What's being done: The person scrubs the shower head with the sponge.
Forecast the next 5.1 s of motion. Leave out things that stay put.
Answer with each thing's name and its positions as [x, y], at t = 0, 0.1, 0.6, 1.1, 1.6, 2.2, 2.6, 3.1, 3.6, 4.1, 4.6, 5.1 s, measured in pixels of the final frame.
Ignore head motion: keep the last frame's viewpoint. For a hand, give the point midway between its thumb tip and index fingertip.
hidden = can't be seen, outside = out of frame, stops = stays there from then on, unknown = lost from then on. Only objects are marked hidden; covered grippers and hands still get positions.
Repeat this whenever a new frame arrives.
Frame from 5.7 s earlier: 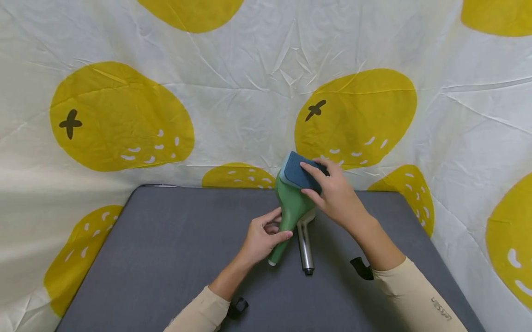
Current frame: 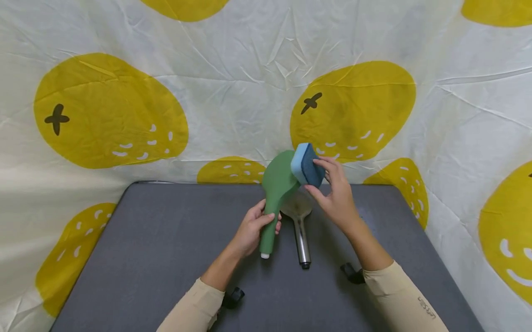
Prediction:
green shower head: [274, 195] [275, 194] [272, 198] [275, 218] [281, 199] [282, 198] [284, 200] [283, 202] [278, 219] [284, 206] [282, 205] [276, 213]
blue sponge: [308, 165] [309, 162] [292, 187] [284, 196] [294, 175] [314, 148] [313, 152] [294, 171] [278, 199] [286, 179] [291, 166] [275, 195]
left hand: [282, 207] [283, 206] [283, 209] [288, 212] [289, 210] [287, 214] [289, 214] [290, 213] [288, 220] [292, 219] [290, 220] [283, 216]
right hand: [316, 175] [317, 171] [301, 196] [293, 204] [303, 182] [321, 152] [320, 158] [302, 180] [285, 210] [293, 187] [295, 175] [282, 205]

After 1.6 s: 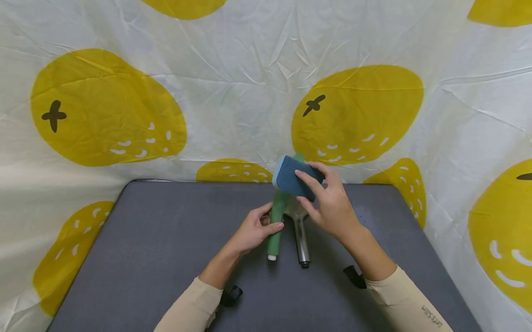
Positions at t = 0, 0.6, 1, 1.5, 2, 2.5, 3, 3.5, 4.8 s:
green shower head: [281, 202] [282, 201] [284, 203] [283, 205] [278, 222] [283, 209] [282, 208] [275, 216] [277, 202]
blue sponge: [295, 178] [316, 151] [315, 155] [295, 174] [278, 202] [286, 183] [292, 169] [275, 198] [296, 168]
right hand: [304, 186] [323, 155] [322, 162] [303, 183] [284, 214] [293, 191] [296, 178] [282, 208] [301, 176]

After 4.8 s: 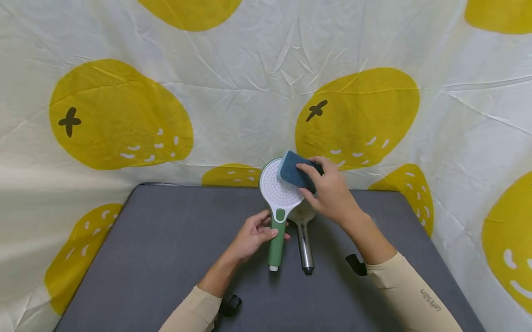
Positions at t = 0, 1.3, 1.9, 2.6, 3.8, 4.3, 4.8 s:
green shower head: [280, 205] [277, 204] [269, 195] [266, 192] [269, 196] [270, 196] [269, 189]
blue sponge: [299, 172] [306, 162] [289, 188] [288, 191] [289, 189] [300, 167] [302, 179]
left hand: [286, 221] [283, 222] [280, 210] [280, 210] [285, 215] [282, 214] [279, 209]
right hand: [304, 179] [313, 171] [295, 196] [297, 199] [299, 198] [309, 176] [310, 187]

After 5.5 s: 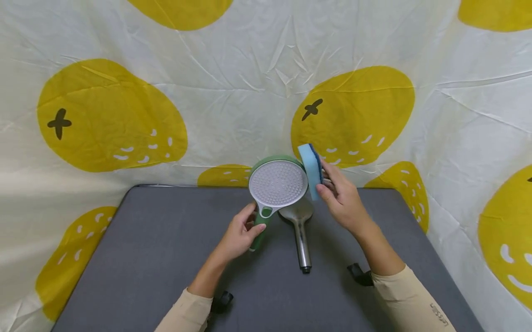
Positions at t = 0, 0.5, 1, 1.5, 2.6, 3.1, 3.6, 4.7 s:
green shower head: [271, 196] [274, 197] [276, 198] [273, 195] [269, 196] [264, 200] [282, 185] [276, 191]
blue sponge: [311, 171] [315, 186] [318, 179] [310, 170] [312, 172] [287, 185] [264, 200] [316, 164]
left hand: [271, 217] [270, 213] [266, 211] [264, 208] [262, 208] [262, 208] [260, 210] [267, 208]
right hand: [324, 174] [325, 188] [331, 181] [320, 176] [319, 180] [288, 194] [268, 210] [325, 167]

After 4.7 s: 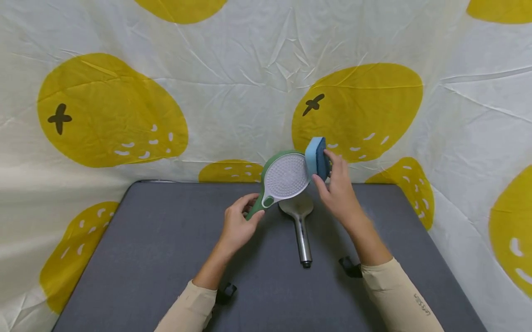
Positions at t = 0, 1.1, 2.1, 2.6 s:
green shower head: [277, 187] [267, 190] [266, 197] [261, 195]
blue sponge: [317, 160] [295, 193] [296, 167] [299, 170]
left hand: [267, 204] [270, 204] [267, 197] [257, 186]
right hand: [326, 164] [303, 198] [303, 174] [307, 177]

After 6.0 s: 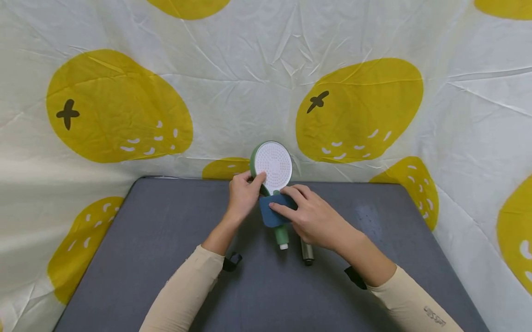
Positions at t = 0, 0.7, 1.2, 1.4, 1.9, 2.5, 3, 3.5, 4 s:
green shower head: [274, 185] [271, 178] [271, 177] [267, 175] [264, 175] [258, 173] [263, 178] stops
blue sponge: [278, 209] [279, 238] [279, 204] [287, 189] [284, 210] [284, 226] [285, 189] [282, 198] [279, 232]
left hand: [271, 176] [264, 166] [261, 165] [259, 164] [253, 162] [245, 159] [253, 164] [252, 162] [248, 161]
right hand: [287, 214] [289, 241] [289, 209] [295, 195] [294, 214] [296, 228] [296, 192] [294, 202] [290, 237]

